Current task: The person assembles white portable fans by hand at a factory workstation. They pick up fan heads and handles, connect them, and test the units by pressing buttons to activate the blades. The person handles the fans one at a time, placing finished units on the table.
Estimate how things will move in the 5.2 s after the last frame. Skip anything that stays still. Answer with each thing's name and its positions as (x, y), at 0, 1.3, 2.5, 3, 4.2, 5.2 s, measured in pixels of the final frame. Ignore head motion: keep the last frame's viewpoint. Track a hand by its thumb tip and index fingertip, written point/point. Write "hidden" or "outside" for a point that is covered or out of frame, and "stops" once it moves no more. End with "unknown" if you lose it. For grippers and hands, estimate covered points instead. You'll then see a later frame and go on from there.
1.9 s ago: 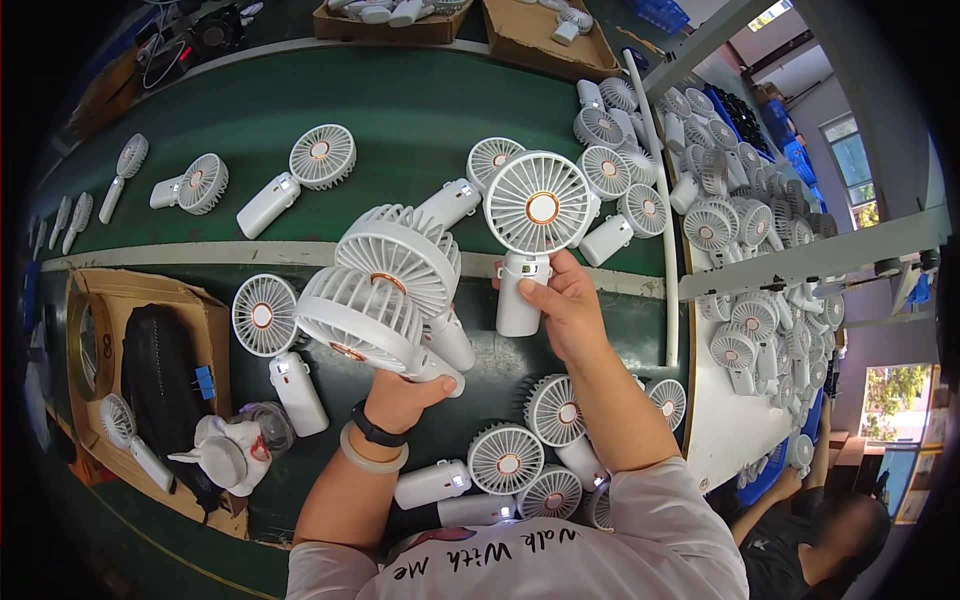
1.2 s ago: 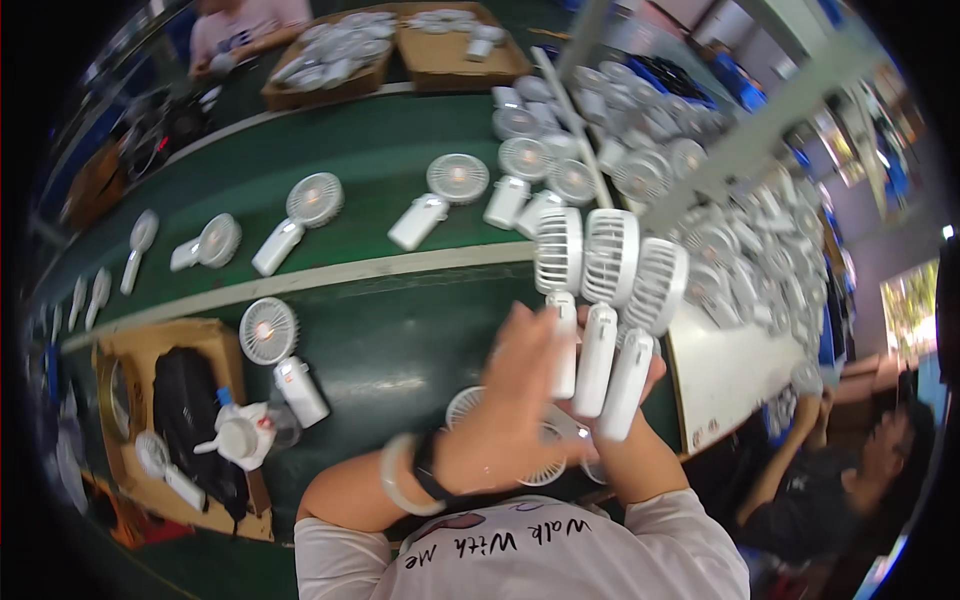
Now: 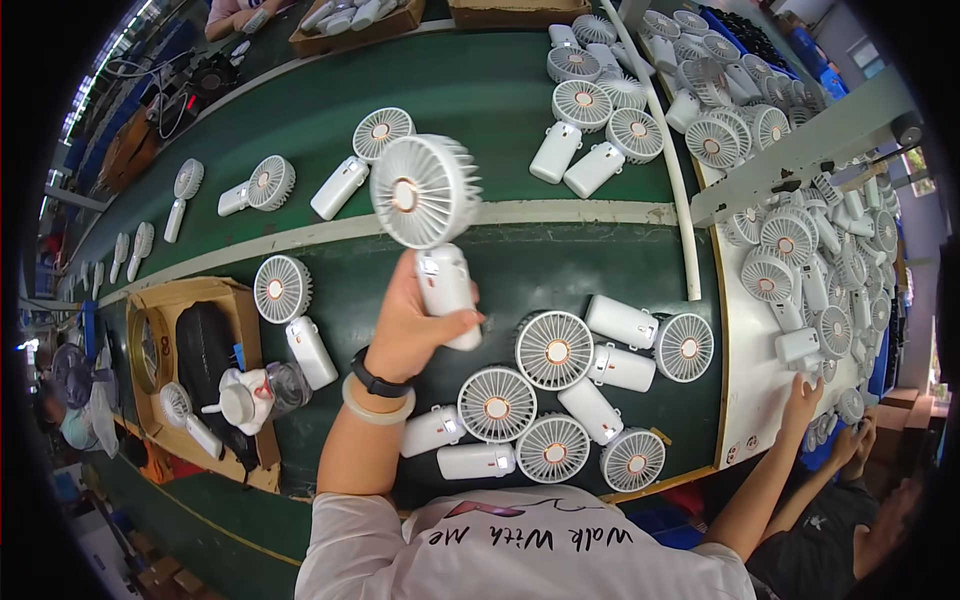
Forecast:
white portable fan: (434, 232) (417, 229) (390, 257) (390, 254) (471, 223) (413, 314)
white portable fan: (570, 126) (482, 154) (473, 195) (484, 193) (461, 209) (376, 304)
white portable fan: (366, 156) (366, 156) (366, 156) (366, 156) (537, 176) (558, 237)
left hand: (473, 313)/(455, 250) (456, 286)/(416, 237) (434, 306)/(440, 247) (435, 306)/(436, 244) (482, 303)/(467, 238) (419, 393)/(386, 334)
right hand: (802, 372)/(818, 371) (549, 171)/(500, 176) (482, 247)/(483, 204) (475, 244)/(483, 205) (578, 216)/(597, 174) (597, 251)/(604, 222)

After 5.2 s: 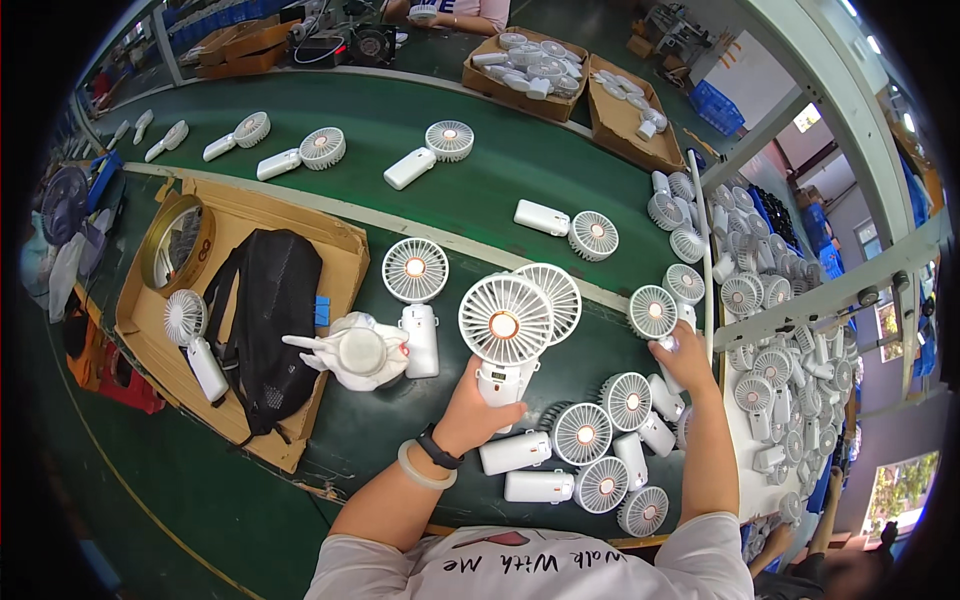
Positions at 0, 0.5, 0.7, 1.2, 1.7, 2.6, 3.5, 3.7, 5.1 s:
white portable fan: (502, 346) (497, 338) (494, 338) (494, 340) (493, 342) (493, 341) (486, 340) (485, 338) (536, 371)
white portable fan: (543, 318) (533, 315) (530, 314) (531, 317) (528, 323) (529, 321) (522, 327) (522, 326) (567, 334)
white portable fan: (658, 322) (675, 359) (672, 363) (670, 378) stops
white portable fan: (684, 294) (684, 294) (684, 294) (696, 310) (683, 341) stops
white portable fan: (571, 228) (571, 228) (571, 228) (571, 228) (571, 228) (604, 215) (643, 291) (643, 290) (604, 312)
left hand: (524, 407)/(504, 350) (520, 398)/(501, 344) (518, 398)/(497, 347) (515, 407)/(498, 355) (516, 407)/(496, 356) (514, 412)/(496, 366) (510, 407)/(498, 351) (508, 409)/(491, 344) (549, 446)/(567, 356)
right hand: (654, 346)/(660, 328) (673, 381)/(678, 360) (671, 390)/(681, 367) (685, 351)/(710, 315) (698, 380)/(702, 346) (597, 258)/(620, 231) (649, 319)/(597, 301) (653, 314)/(600, 302) (585, 361)/(580, 319)

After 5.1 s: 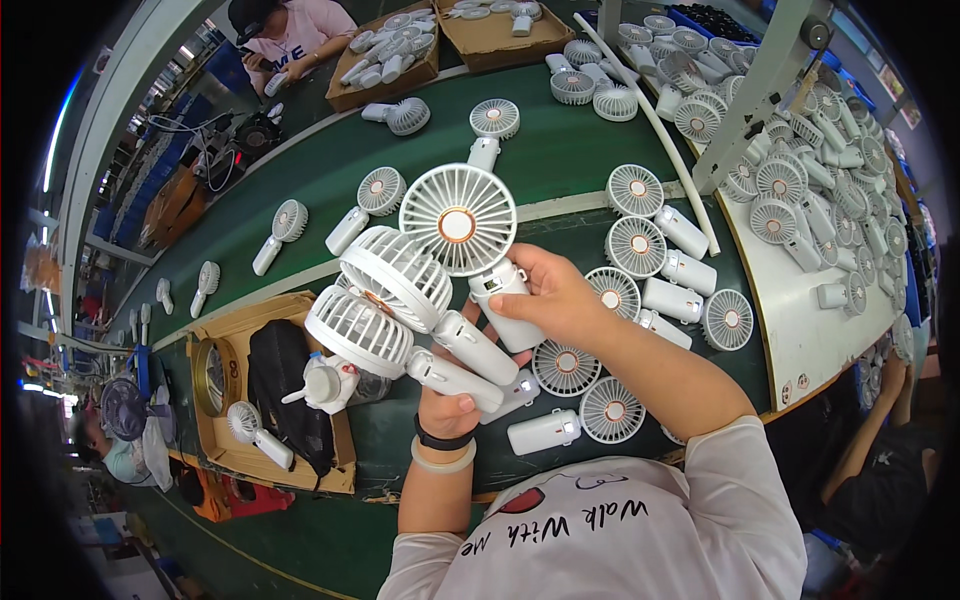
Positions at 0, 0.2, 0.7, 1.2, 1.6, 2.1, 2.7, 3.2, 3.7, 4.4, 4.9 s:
white portable fan: (398, 351) (395, 353) (543, 239) (551, 199) (594, 185) (788, 317) (795, 301) stops
white portable fan: (425, 300) (419, 298) (504, 178) (501, 199) (541, 181) (791, 288) (792, 277) stops
white portable fan: (654, 206) (654, 206) (654, 206) (654, 206) (654, 206) (654, 206) (654, 206) (648, 202) (659, 164) (480, 245) (491, 267)
white portable fan: (474, 250) (475, 247) (456, 182) (455, 218) (499, 188) (794, 270) (806, 267) (806, 267) hidden hidden hidden
white portable fan: (367, 206) (367, 206) (367, 206) (367, 206) (367, 206) (421, 188) (475, 195) (466, 270) (421, 287) (401, 310) (387, 333)
left hand: (475, 403)/(469, 308) (473, 401)/(468, 305) (551, 312)/(483, 240) (582, 324)/(450, 262) (588, 315)/(551, 261) (385, 229)/(375, 211) (458, 242)/(492, 221) (507, 319)/(489, 269) (467, 323)/(454, 289) (464, 356)/(438, 320) (456, 387)/(450, 351)
right hand: (493, 303)/(482, 262) (490, 296)/(479, 255) (520, 304)/(483, 244) (578, 207)/(475, 221) (599, 209)/(523, 209) (790, 357)/(814, 300) (838, 332)/(849, 294) (681, 238)/(673, 202) (677, 193)/(663, 177) (521, 263)/(478, 284) (500, 314)/(497, 284)

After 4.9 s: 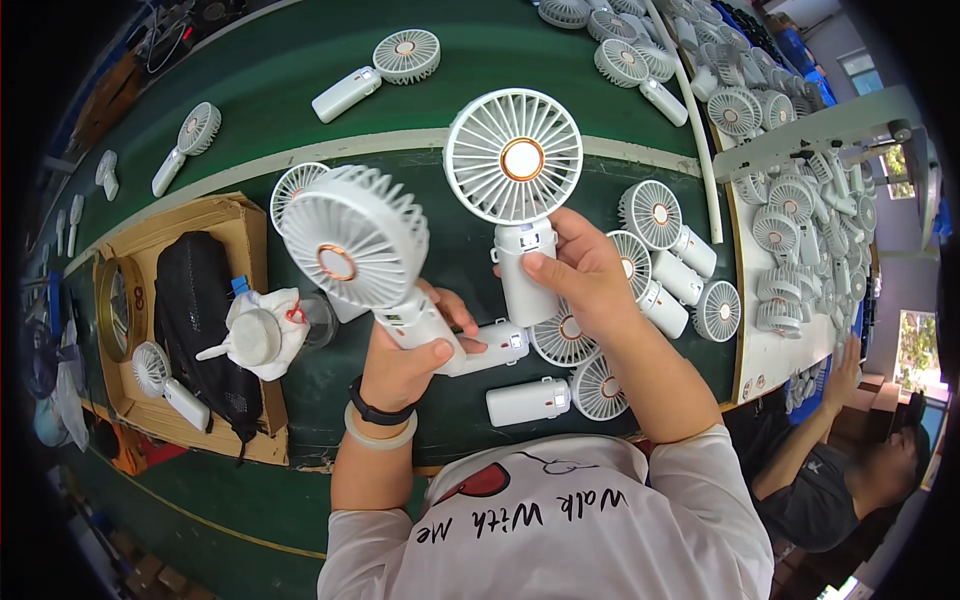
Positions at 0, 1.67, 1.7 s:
white portable fan: (519, 195) (417, 243) (415, 241)
white portable fan: (375, 267) (341, 283) (339, 281)
white portable fan: (534, 337) (488, 186) (486, 185)
left hand: (450, 348)/(439, 296) (398, 359)/(428, 254) (398, 359)/(427, 256)
right hand: (524, 258)/(515, 218) (527, 224)/(508, 170) (529, 214)/(506, 163)

